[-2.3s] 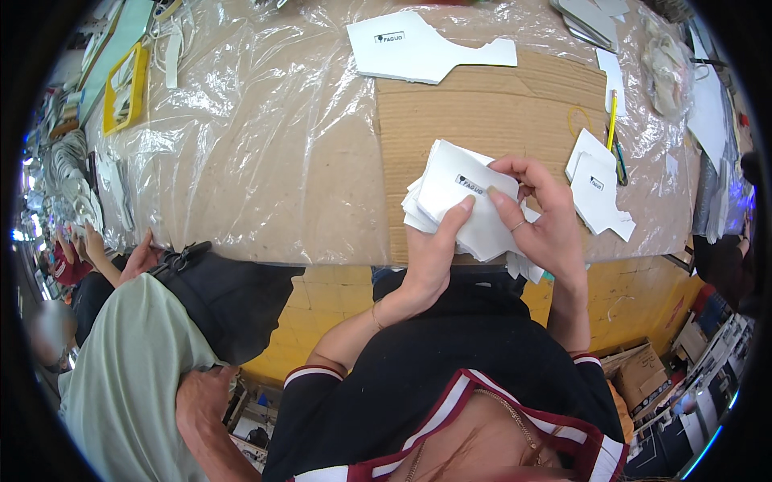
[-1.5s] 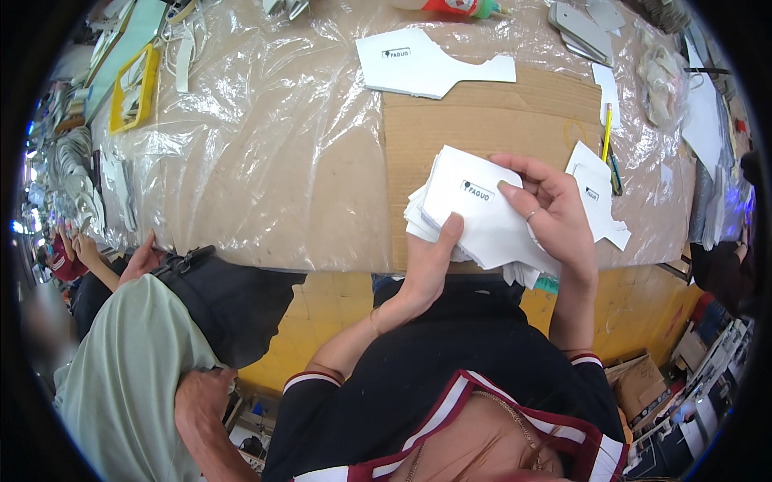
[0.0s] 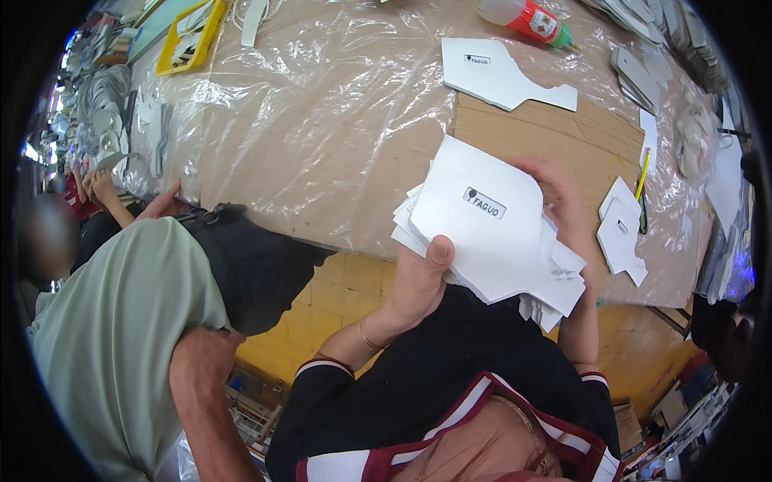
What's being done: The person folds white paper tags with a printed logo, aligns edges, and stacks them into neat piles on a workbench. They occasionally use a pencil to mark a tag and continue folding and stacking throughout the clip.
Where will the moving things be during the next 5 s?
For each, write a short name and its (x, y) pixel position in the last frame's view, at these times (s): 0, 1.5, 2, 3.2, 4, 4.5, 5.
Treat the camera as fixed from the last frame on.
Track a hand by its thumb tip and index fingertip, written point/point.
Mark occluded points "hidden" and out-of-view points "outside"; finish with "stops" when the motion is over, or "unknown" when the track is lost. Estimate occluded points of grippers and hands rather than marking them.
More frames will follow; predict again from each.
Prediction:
thick stack of white logo tags: (489, 229) (495, 208) (497, 202) (502, 207) (518, 223) stops
small bunch of white logo tags: hidden hidden hidden (512, 194) (619, 235) (627, 232) hidden
small bunch of white logo tags: hidden hidden hidden hidden hidden (530, 221) (623, 243)
left hand: (440, 243)/(449, 191) (457, 211)/(459, 173) (466, 202)/(465, 172) (491, 218)/(475, 177) (483, 222)/(479, 185) (492, 230)/(488, 193) (476, 218)/(479, 186)
right hand: (523, 186)/(521, 161) (544, 68)/(553, 37) (533, 157)/(531, 130) (529, 195)/(540, 164) (635, 216)/(646, 198) (547, 216)/(564, 203) (652, 226)/(661, 215)

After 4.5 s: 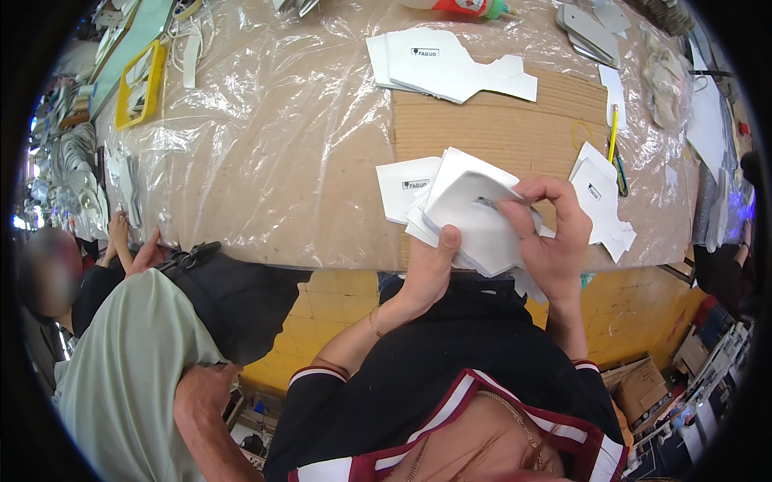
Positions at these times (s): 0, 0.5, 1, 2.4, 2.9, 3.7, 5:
small bunch of white logo tags: (482, 214) (601, 212) (602, 211) (602, 211) (602, 211) hidden hidden
small bunch of white logo tags: hidden hidden (480, 211) (477, 211) (486, 213) (604, 214) hidden
left hand: (446, 229)/(446, 186) (427, 221)/(434, 181) (457, 213)/(451, 181) (466, 208)/(454, 183) (438, 200)/(447, 180) (409, 204)/(434, 187) (387, 197)/(414, 177)
right hand: (505, 203)/(521, 185) (632, 188)/(640, 174) (508, 203)/(511, 169) (494, 199)/(499, 171) (513, 197)/(513, 174) (627, 199)/(624, 181) (606, 164)/(595, 146)

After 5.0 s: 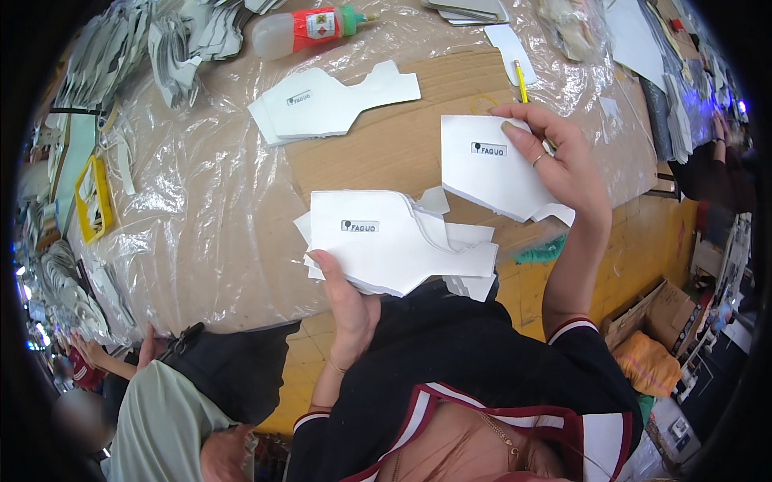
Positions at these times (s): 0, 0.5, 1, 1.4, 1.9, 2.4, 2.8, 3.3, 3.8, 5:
thick stack of white logo tags: (388, 243) (403, 234) (392, 229) (401, 236) (402, 231) (274, 300) (267, 311) (395, 240) (393, 230) (381, 238)
small bunch of white logo tags: (497, 169) (474, 91) (450, 104) stops
small bunch of white logo tags: hidden hidden (392, 224) (403, 231) (563, 169) (525, 166) (517, 183) (537, 182) stops
left hand: (304, 249)/(335, 216) (328, 243)/(358, 211) (334, 238)/(360, 204) (350, 240)/(367, 207) (327, 237)/(354, 206) (183, 325)/(193, 271) (184, 333)/(189, 284) (310, 250)/(349, 205) (326, 238)/(357, 204) (314, 249)/(346, 213)
right hand: (514, 130)/(498, 115) (474, 82)/(468, 54) (410, 222)/(413, 177) (422, 219)/(428, 188) (584, 148)/(578, 128) (548, 146)/(545, 124) (537, 157)/(530, 136) (447, 225)/(441, 181) (417, 222)/(420, 179) (401, 213)/(398, 187)

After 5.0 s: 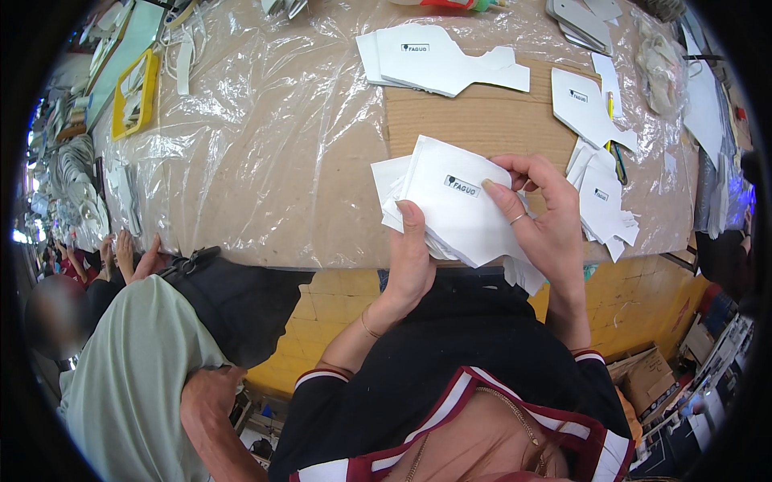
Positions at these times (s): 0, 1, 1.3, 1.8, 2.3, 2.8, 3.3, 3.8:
thick stack of white logo tags: (461, 207) (464, 226) (468, 210) (475, 207) (473, 206) (413, 232) (268, 223) (290, 189)
small bunch of white logo tags: (466, 202) (493, 199) (576, 159) (592, 117) stops
small bunch of white logo tags: hidden hidden hidden hidden (475, 201) (490, 203) (474, 210) (446, 202)
left hand: (392, 197)/(422, 174) (408, 204)/(425, 179) (399, 198)/(423, 177) (409, 200)/(432, 174) (414, 199)/(435, 175) (351, 210)/(370, 186) (184, 262)/(190, 220) (192, 237)/(207, 189)
right hand: (493, 189)/(497, 163) (519, 177)/(516, 151) (605, 141)/(602, 119) (507, 199)/(517, 154) (494, 201)/(508, 163) (507, 174)/(500, 155) (485, 186)/(478, 167) (453, 187)/(450, 169)

